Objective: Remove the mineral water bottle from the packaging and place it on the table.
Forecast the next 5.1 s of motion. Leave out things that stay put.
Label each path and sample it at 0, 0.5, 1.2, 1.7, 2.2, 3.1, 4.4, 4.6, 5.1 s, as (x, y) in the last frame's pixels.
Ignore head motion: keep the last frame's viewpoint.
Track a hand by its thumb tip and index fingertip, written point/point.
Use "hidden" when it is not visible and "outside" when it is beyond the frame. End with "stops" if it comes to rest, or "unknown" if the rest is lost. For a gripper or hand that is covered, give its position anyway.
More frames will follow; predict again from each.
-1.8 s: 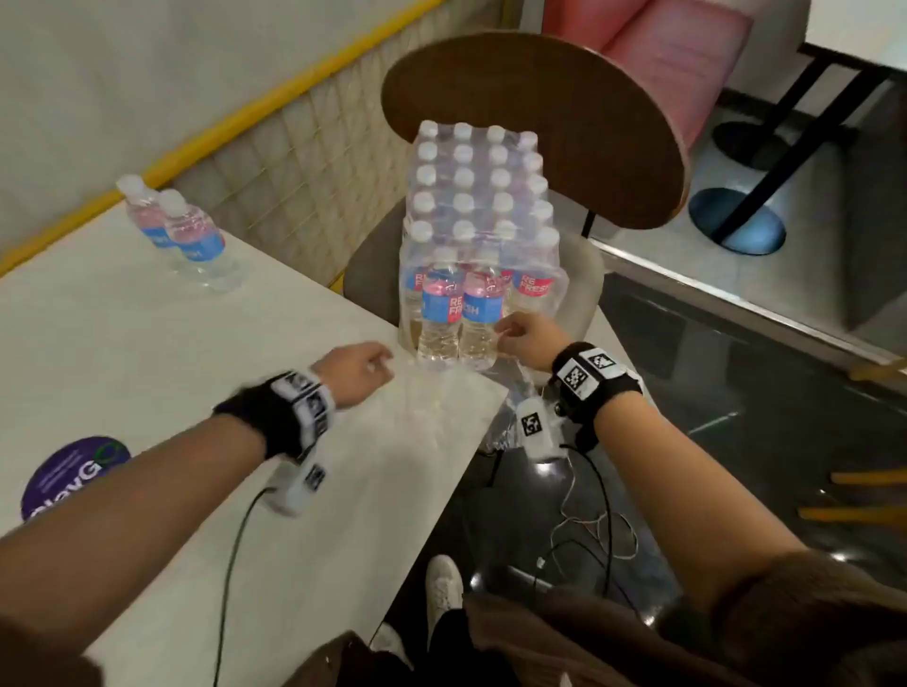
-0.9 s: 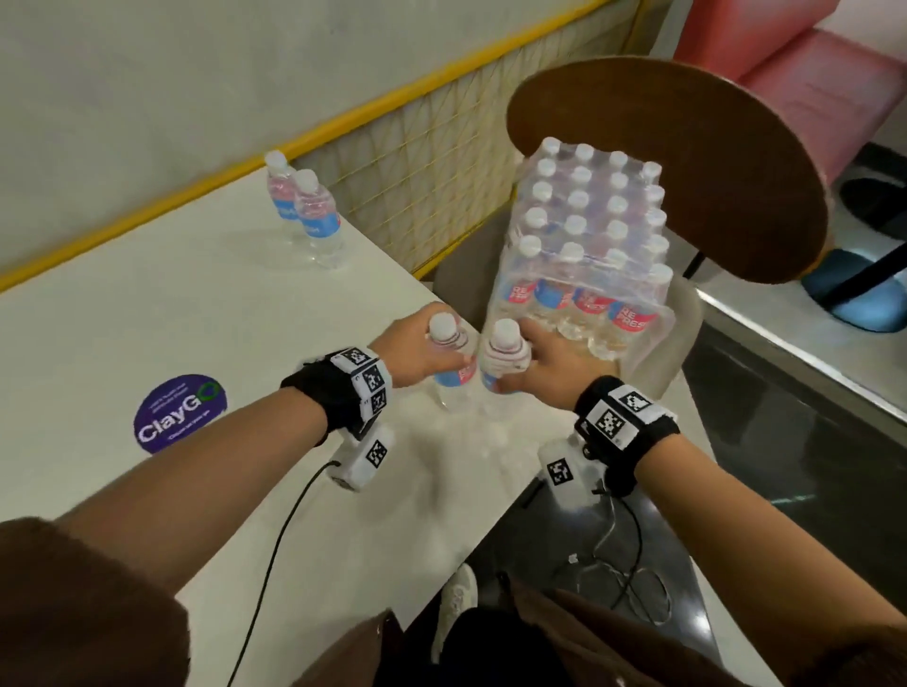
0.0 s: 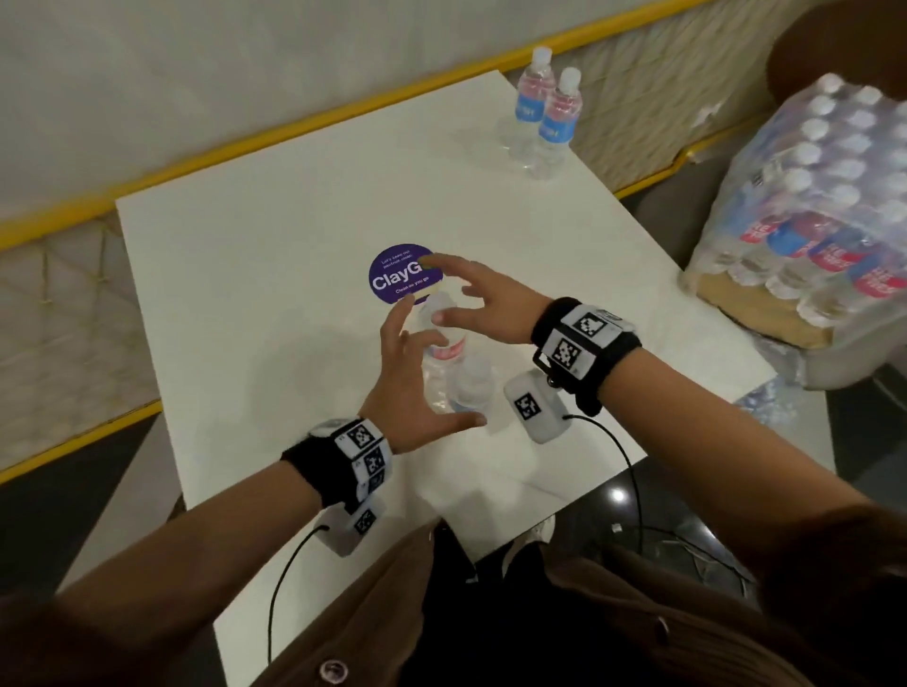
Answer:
small water bottle: (444, 334) (454, 357) (353, 437) stops
small water bottle: (465, 385) (391, 363) (361, 356) stops
small water bottle: hidden hidden hidden hidden (800, 236) (705, 283) (407, 330) stops
small water bottle: hidden hidden hidden hidden hidden (823, 254) (401, 406) stops
small water bottle: hidden hidden hidden hidden hidden hidden (888, 278) (888, 278) outside
left hand: (485, 418)/(447, 330) (392, 375)/(381, 336) (393, 340)/(395, 287) (635, 310)/(633, 277) (778, 260)/(788, 224) (742, 286)/(734, 268) (475, 315)/(481, 290) (574, 314)/(576, 288) (790, 266)/(840, 200)
right hand: (433, 317)/(421, 269) (447, 354)/(441, 334) (375, 426)/(367, 373) (687, 300)/(686, 288) (799, 234)/(795, 236) (833, 238)/(822, 251) (444, 416)/(428, 368) (565, 384)/(557, 365) (825, 281)/(877, 269)

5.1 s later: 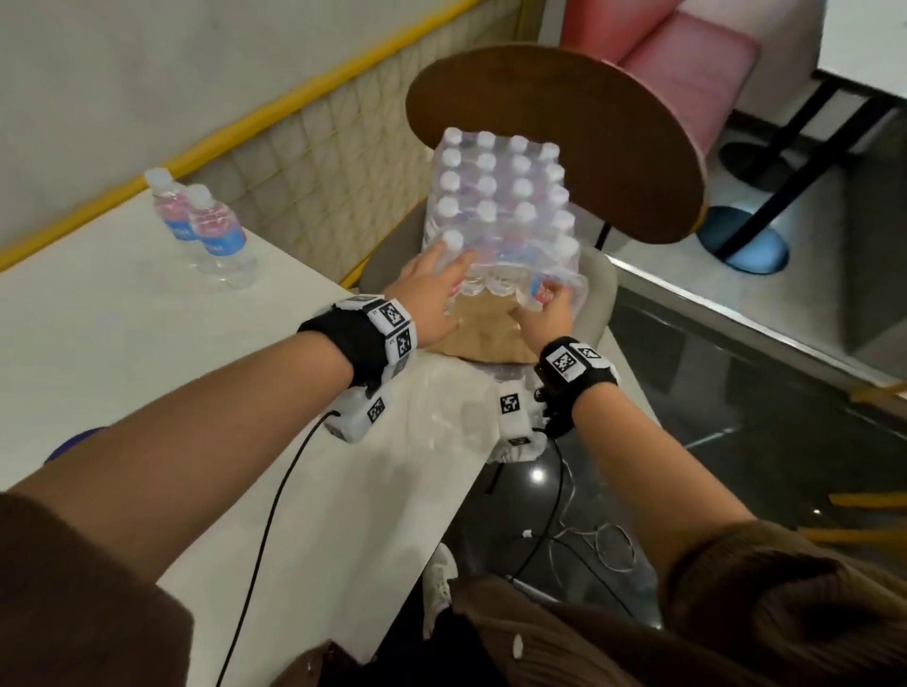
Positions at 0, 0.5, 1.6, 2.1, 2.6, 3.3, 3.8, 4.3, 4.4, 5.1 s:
small water bottle: (449, 263) (452, 259) (227, 452) (144, 544) (96, 620) stops
small water bottle: (550, 276) (524, 272) (410, 357) (165, 667) outside stops
small water bottle: hidden hidden hidden hidden hidden hidden hidden (477, 268) (474, 291) (432, 329)
left hand: (460, 323)/(471, 252) (469, 308)/(462, 287) (237, 454)/(254, 421) (128, 557)/(158, 495) (90, 631)/(142, 556) (329, 443)/(338, 407) (450, 313)/(442, 255) (447, 322)/(447, 266) (456, 327)/(447, 262) (450, 341)/(443, 302)
right hand: (510, 310)/(544, 283) (501, 287)/(529, 275) (407, 379)/(399, 333) outside/(133, 654) outside (346, 515)/(349, 485) (473, 290)/(475, 277) (472, 269)/(483, 278) (458, 279)/(466, 264) (513, 266)/(516, 244)

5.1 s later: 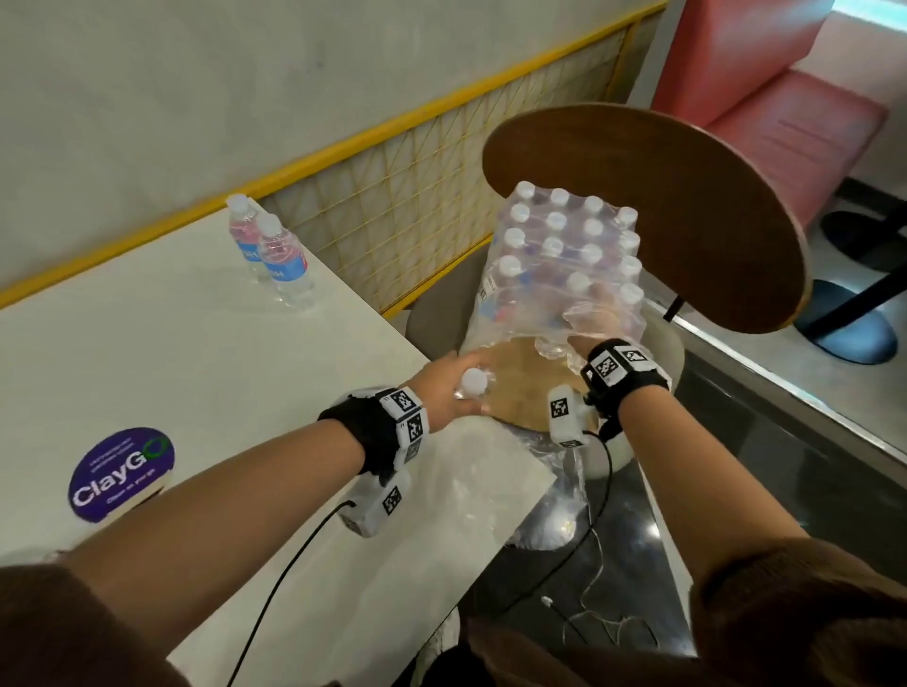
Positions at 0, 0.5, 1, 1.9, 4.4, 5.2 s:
small water bottle: (472, 388) (351, 435) (210, 563) (115, 596) hidden hidden
small water bottle: (581, 312) (454, 465) (189, 681) (167, 645) hidden hidden
small water bottle: hidden hidden (536, 421) (536, 421) (609, 326) (470, 385)
left hand: (487, 411)/(487, 365) (349, 465)/(361, 413) (196, 590)/(215, 528) outside/(13, 561) (494, 375)/(503, 322) (494, 392)/(488, 366)
right hand: (569, 335)/(577, 312) (456, 475)/(446, 442) outside/(140, 680) (96, 650)/(158, 601) (578, 367)/(587, 351) (510, 342)/(511, 341)

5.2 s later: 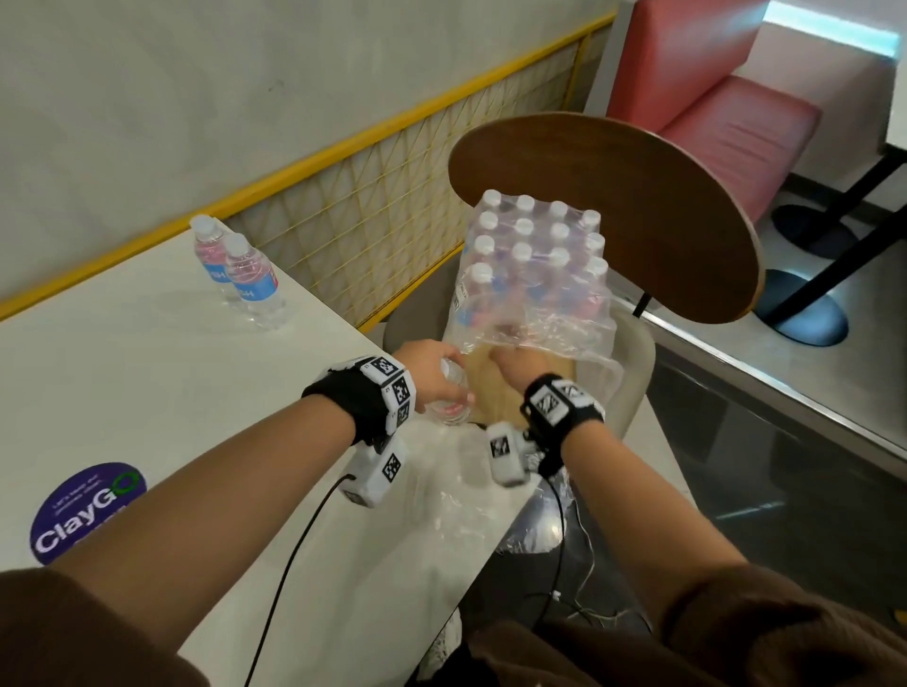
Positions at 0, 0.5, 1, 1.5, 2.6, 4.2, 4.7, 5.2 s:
small water bottle: (448, 392) (436, 425) (212, 512) (102, 610) hidden hidden hidden hidden
small water bottle: (478, 300) (464, 337) (450, 375) (240, 610) hidden hidden hidden outside
small water bottle: hidden hidden hidden hidden hidden (468, 374) (436, 384) (283, 466)
small water bottle: hidden hidden hidden hidden hidden (551, 282) (516, 325) (379, 456)
left hand: (473, 398)/(465, 372) (450, 442)/(460, 404) (255, 484)/(277, 441) (181, 546)/(228, 494) (419, 428)/(437, 390) (487, 387)/(485, 340) (448, 383)/(447, 356) (309, 458)/(310, 426)

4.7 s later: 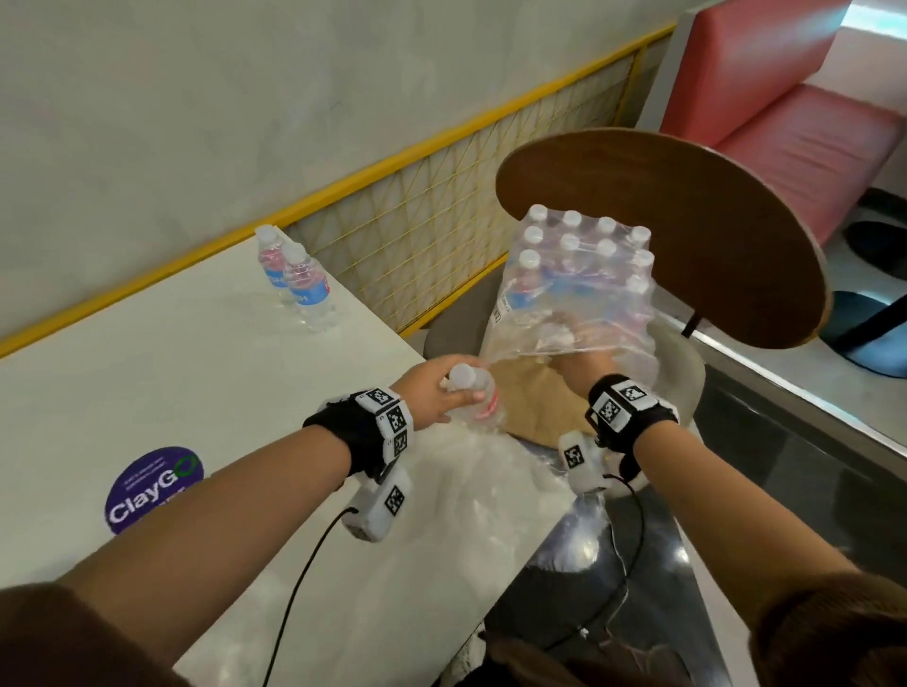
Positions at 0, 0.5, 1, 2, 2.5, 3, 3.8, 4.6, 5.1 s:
small water bottle: (475, 395) (286, 506) (158, 621) hidden hidden hidden hidden hidden hidden
small water bottle: (557, 340) (423, 453) (225, 664) hidden hidden hidden hidden hidden (168, 677)
small water bottle: hidden hidden hidden hidden (628, 314) (605, 314) (493, 404) (485, 414) (319, 515)
small water bottle: hidden hidden hidden hidden hidden hidden (564, 280) (518, 374) (336, 602)
left hand: (486, 394)/(487, 368) (351, 458)/(353, 427) (224, 540)/(285, 511) (485, 431)/(504, 396) (525, 378)/(526, 333) (522, 383)/(528, 340) (513, 393)/(498, 362) (489, 403)/(478, 377) (307, 525)/(323, 482)
right hand: (540, 357)/(544, 354) (421, 461)/(407, 441) (224, 682)/(178, 669) (433, 525)/(422, 501) (581, 349)/(593, 342) (596, 367)/(609, 356) (542, 299)/(549, 288) (509, 370)/(516, 354) (318, 621)/(308, 585)

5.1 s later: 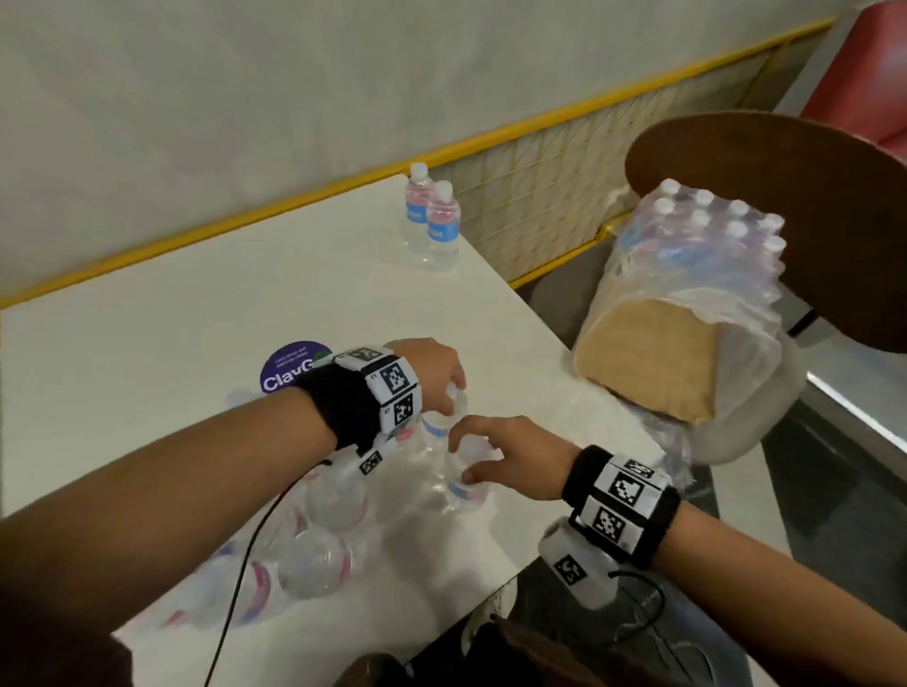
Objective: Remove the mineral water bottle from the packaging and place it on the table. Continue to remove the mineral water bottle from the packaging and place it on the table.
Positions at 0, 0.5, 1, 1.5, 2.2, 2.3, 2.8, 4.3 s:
small water bottle: hidden hidden (193, 480) (189, 470) (190, 460) (190, 458) hidden hidden
small water bottle: (442, 414) (380, 457) stops
small water bottle: (469, 472) (435, 485) (426, 488) (398, 496) (357, 535) stops
left hand: (459, 403)/(467, 377) (315, 435)/(323, 384) (261, 446)/(273, 392) (211, 453)/(215, 388) (207, 458)/(205, 411) (209, 454)/(205, 407) (270, 447)/(282, 384) (409, 435)/(422, 396)
right hand: (463, 477)/(453, 450) (414, 418)/(453, 396) (414, 443)/(439, 417) (390, 453)/(431, 428) (371, 487)/(430, 455) (385, 478)/(429, 462) (362, 475)/(401, 436) (407, 483)/(431, 436)

